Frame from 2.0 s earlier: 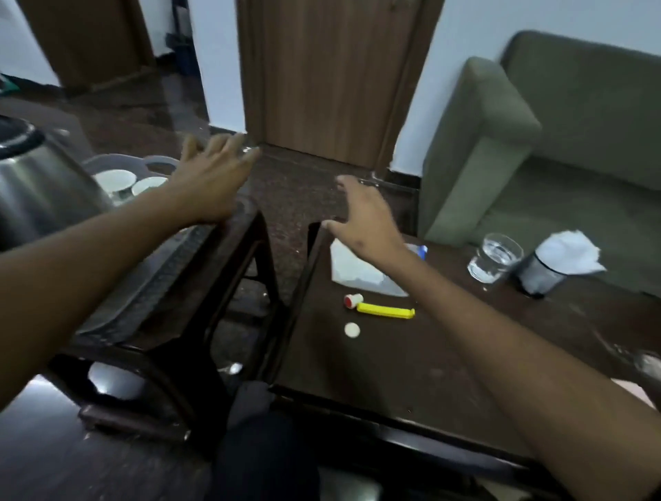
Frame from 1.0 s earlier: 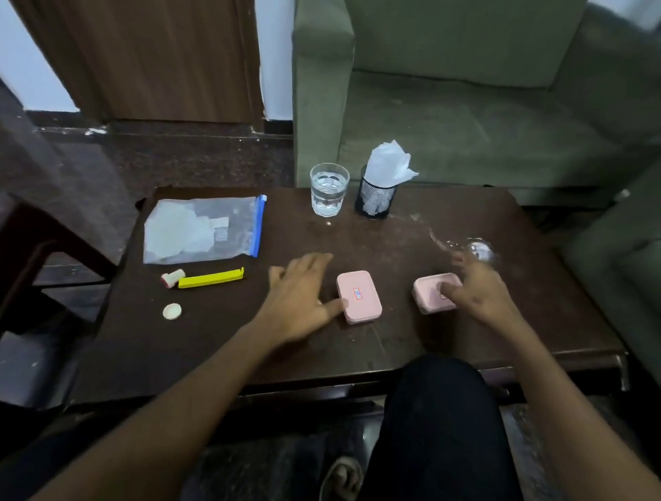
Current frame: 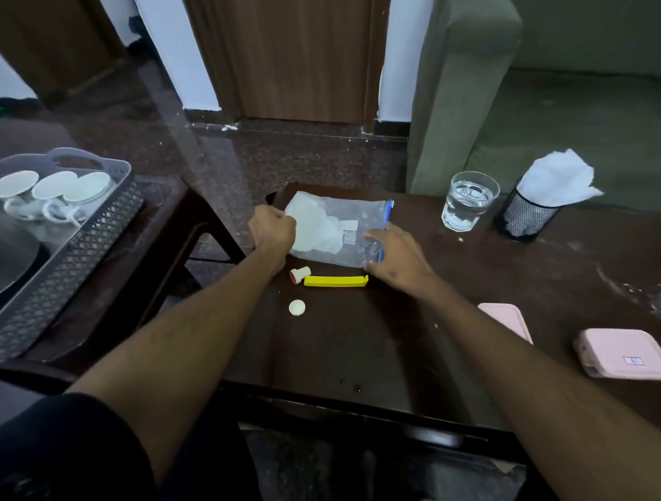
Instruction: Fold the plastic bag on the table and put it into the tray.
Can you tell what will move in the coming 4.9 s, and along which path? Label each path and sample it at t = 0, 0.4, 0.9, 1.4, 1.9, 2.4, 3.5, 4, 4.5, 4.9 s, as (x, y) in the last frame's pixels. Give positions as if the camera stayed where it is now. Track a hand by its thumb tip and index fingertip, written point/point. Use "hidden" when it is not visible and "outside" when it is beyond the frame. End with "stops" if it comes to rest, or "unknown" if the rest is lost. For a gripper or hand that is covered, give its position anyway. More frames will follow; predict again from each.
clear zip bag with blue seal and white contents: (337, 229) (363, 217) (359, 337) (367, 335) (370, 338) (365, 332) (389, 316) (393, 333) stops
left hand: (284, 227)/(292, 228) (322, 195)/(321, 191) (304, 329)/(283, 309) (352, 346)/(344, 305) (355, 341)/(344, 293) (377, 352)/(349, 316) (357, 264)/(363, 263) (345, 319)/(374, 302) (372, 346)/(377, 314) (367, 343)/(381, 310)
right hand: (369, 266)/(368, 238) (427, 244)/(418, 243) (412, 333)/(415, 298) (384, 336)/(400, 295) (416, 331)/(431, 290) (421, 334)/(439, 328) (440, 288)/(438, 278) (439, 313)/(423, 303) (440, 330)/(418, 308) (433, 331)/(417, 299)

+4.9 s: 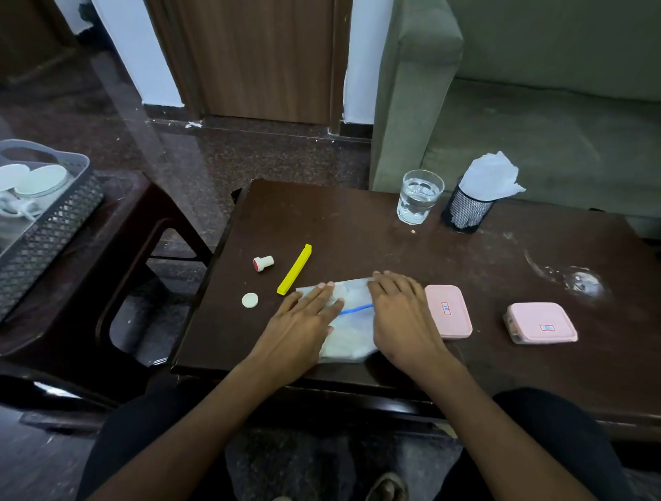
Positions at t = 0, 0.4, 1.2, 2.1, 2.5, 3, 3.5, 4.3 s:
clear zip bag with blue seal and white contents: (351, 319) (348, 315) (351, 317) (348, 334) (350, 348) (347, 340) stops
left hand: (329, 326)/(341, 295) (326, 329)/(336, 282) (322, 285)/(320, 262) (302, 323)/(316, 322) (338, 369)/(322, 341) (305, 352)/(314, 346) (336, 382)/(341, 330) (335, 391)/(341, 332)
right hand: (387, 311)/(373, 284) (347, 317)/(344, 284) (382, 279)/(377, 255) (383, 323)/(369, 311) (387, 343)/(374, 334) (380, 351)/(374, 350) (362, 373)/(360, 345) (349, 374)/(380, 329)

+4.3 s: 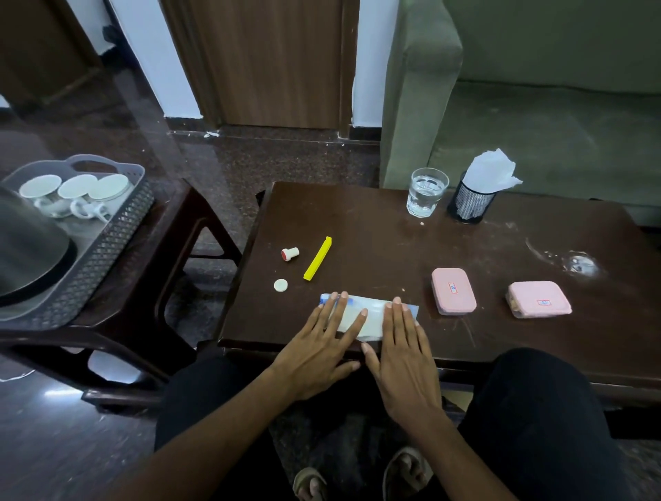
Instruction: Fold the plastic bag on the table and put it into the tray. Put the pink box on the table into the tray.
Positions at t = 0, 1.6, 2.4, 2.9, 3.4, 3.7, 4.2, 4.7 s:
clear zip bag with blue seal and white contents: (369, 317) (60, 210) (53, 258) hidden hidden hidden hidden hidden
pink lidded box: (539, 300) (539, 300) (539, 300) (539, 300) (539, 300) (539, 300) (534, 296) (514, 295)
left hand: (358, 358)/(361, 309) (20, 228)/outside (42, 280)/(43, 294) unknown
right hand: (369, 343)/(395, 305) (92, 187)/(92, 161) (78, 228)/(65, 214) unknown

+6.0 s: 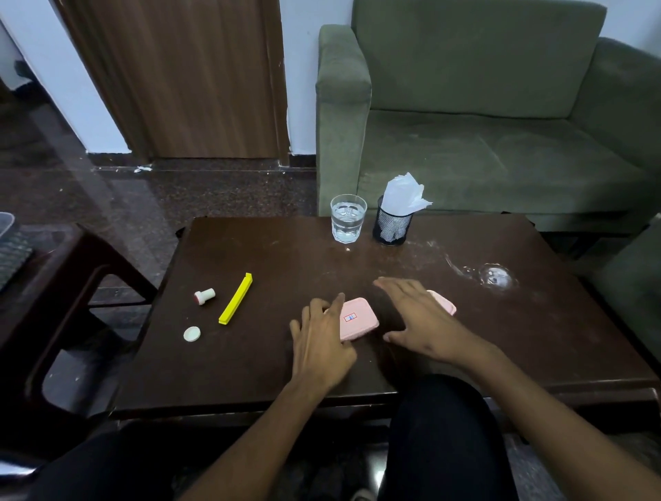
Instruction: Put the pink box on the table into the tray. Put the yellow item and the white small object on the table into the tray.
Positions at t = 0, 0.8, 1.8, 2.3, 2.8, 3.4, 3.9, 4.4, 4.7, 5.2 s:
pink lidded box: (352, 319) outside outside stops
pink lidded box: (439, 304) hidden hidden hidden (437, 311) (385, 289) outside outside outside outside
left hand: (344, 341)/(338, 293) outside outside (7, 284)/outside (457, 338)/(420, 295) (371, 317)/(365, 279) outside outside outside outside
right hand: (385, 337)/(377, 279) (5, 280)/outside outside (232, 228)/(215, 219) (510, 315)/(477, 277) (401, 296)/(378, 265) outside outside outside (44, 297)/(8, 285)

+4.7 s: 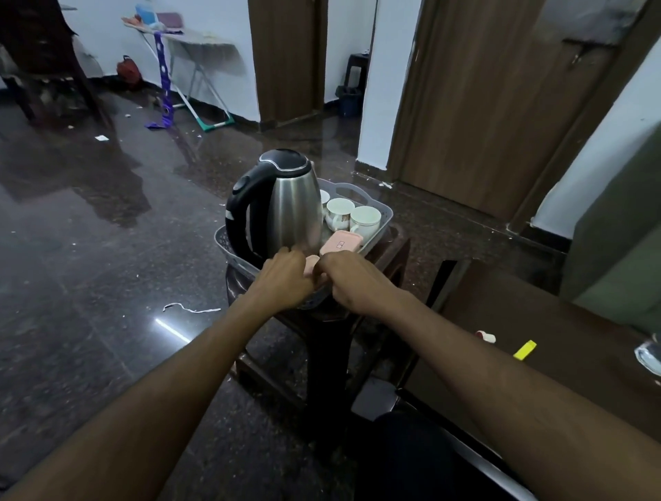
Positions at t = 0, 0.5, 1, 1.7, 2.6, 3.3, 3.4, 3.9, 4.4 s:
yellow bag clip: (525, 351) (525, 351) (525, 351) (513, 363) (475, 355) (439, 308) (421, 272) (318, 225) (305, 246)
small white stopper with red end: (486, 337) (486, 337) (486, 337) (485, 336) (454, 312) (353, 252) (317, 242) (202, 232) (279, 258)
left hand: (322, 273)/(299, 264) (335, 273)/(329, 263) (501, 353)/(498, 323) (486, 341)/(492, 331) (454, 315)/(459, 313) (359, 258)/(359, 243) (325, 247)/(322, 232) (212, 233)/(204, 221) (284, 261)/(279, 252)
right hand: (342, 282)/(323, 280) (445, 292)/(423, 271) (545, 373)/(528, 343) (532, 360)/(518, 355) (480, 365)/(483, 357) (445, 328)/(444, 315) (424, 289)/(425, 278) (330, 230)/(325, 225) (316, 250)/(305, 243)

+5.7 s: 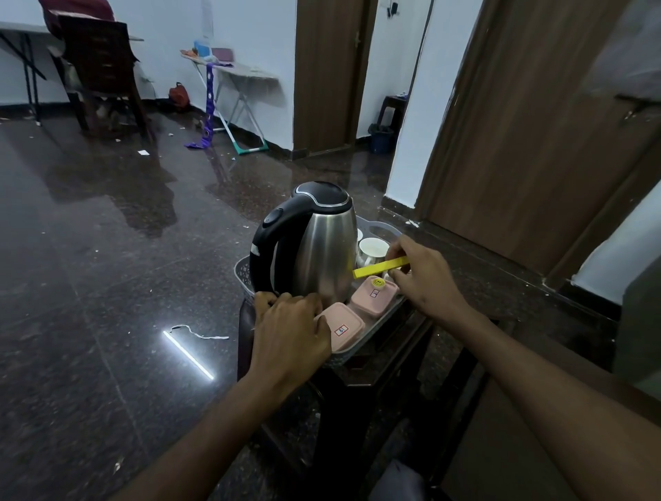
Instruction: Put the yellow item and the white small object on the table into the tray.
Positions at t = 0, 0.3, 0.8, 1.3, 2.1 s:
yellow bag clip: (381, 267) (379, 275) (307, 301) (237, 258) (272, 269)
small round cap: (378, 283) (378, 283) (381, 283) (379, 283) (357, 282)
left hand: (318, 319)/(317, 324) (321, 317)/(319, 315) (293, 315)/(291, 310) (247, 252)/(241, 270) (269, 274)/(272, 281)
right hand: (395, 273)/(391, 263) (386, 285)/(388, 276) (366, 290)/(356, 270) (379, 285)/(379, 280) (374, 260)/(370, 252)

